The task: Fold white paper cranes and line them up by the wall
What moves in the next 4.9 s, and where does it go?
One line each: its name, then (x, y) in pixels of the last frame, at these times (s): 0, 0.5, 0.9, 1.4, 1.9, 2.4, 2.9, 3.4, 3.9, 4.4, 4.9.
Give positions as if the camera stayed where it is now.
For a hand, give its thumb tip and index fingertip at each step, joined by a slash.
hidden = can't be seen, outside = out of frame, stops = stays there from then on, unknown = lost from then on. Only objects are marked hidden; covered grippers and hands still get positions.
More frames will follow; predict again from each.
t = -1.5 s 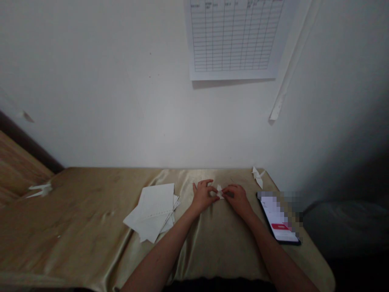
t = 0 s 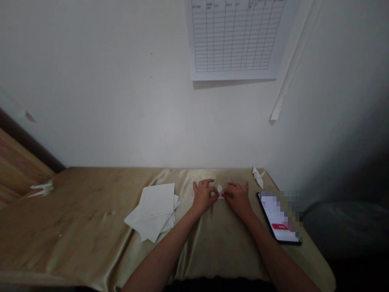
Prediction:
left hand: (218, 197)/(218, 195) (219, 200)/(219, 196) (218, 200)/(220, 199) (219, 199)/(219, 198) (217, 200)/(220, 198) (220, 199)/(220, 197) (220, 200)/(220, 197) (219, 198)/(217, 199) (218, 199)/(218, 198) (217, 199)/(213, 184) (217, 200)/(212, 188)

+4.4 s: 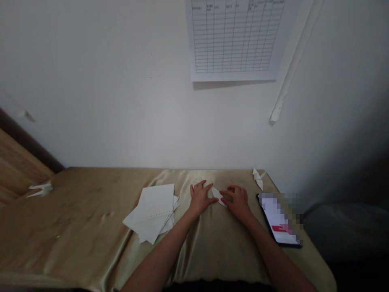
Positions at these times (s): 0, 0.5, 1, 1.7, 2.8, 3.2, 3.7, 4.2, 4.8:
left hand: (217, 200)/(212, 185) (217, 201)/(212, 189) (211, 192)/(210, 188) (218, 199)/(216, 193) (217, 199)/(215, 195) (217, 200)/(216, 197) (216, 202)/(216, 198) (216, 203)/(217, 200) (217, 202)/(218, 202)

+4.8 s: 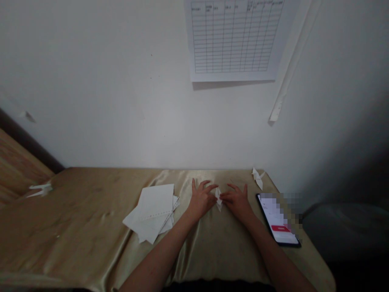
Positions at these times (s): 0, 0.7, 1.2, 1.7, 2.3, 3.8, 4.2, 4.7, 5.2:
left hand: (216, 201)/(218, 202) (216, 205)/(217, 200) (218, 204)/(217, 201) (218, 207)/(218, 201) (220, 204)/(218, 201) (216, 201)/(217, 193) (215, 199)/(217, 193) (217, 196)/(216, 189) (215, 198)/(215, 193)
right hand: (225, 199)/(219, 199) (225, 201)/(219, 201) (222, 200)/(221, 201) (221, 201)/(220, 199) (221, 200)/(221, 198) (221, 200)/(222, 193) (222, 200)/(221, 192) (220, 196)/(218, 191) (221, 197)/(219, 194)

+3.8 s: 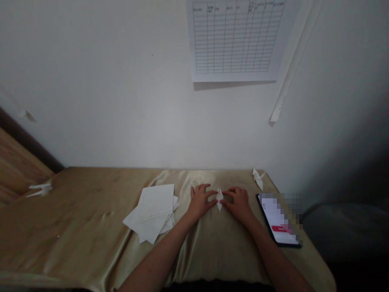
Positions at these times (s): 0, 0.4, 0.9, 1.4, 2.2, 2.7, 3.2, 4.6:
white folded paper crane: (219, 200) (220, 199) (218, 201) (217, 203) (217, 204) (224, 192) (220, 190) (219, 198)
left hand: (216, 201)/(217, 194) (215, 199)/(217, 193) (217, 196)/(216, 189) (215, 199)/(215, 193) (213, 197)/(214, 194) (219, 193)/(220, 188) (220, 194)/(220, 191) (219, 198)/(220, 195)
right hand: (222, 200)/(223, 193) (223, 201)/(222, 192) (221, 196)/(218, 191) (221, 197)/(219, 194) (219, 200)/(219, 196) (230, 188)/(230, 190) (224, 192)/(222, 191) (222, 195)/(221, 194)

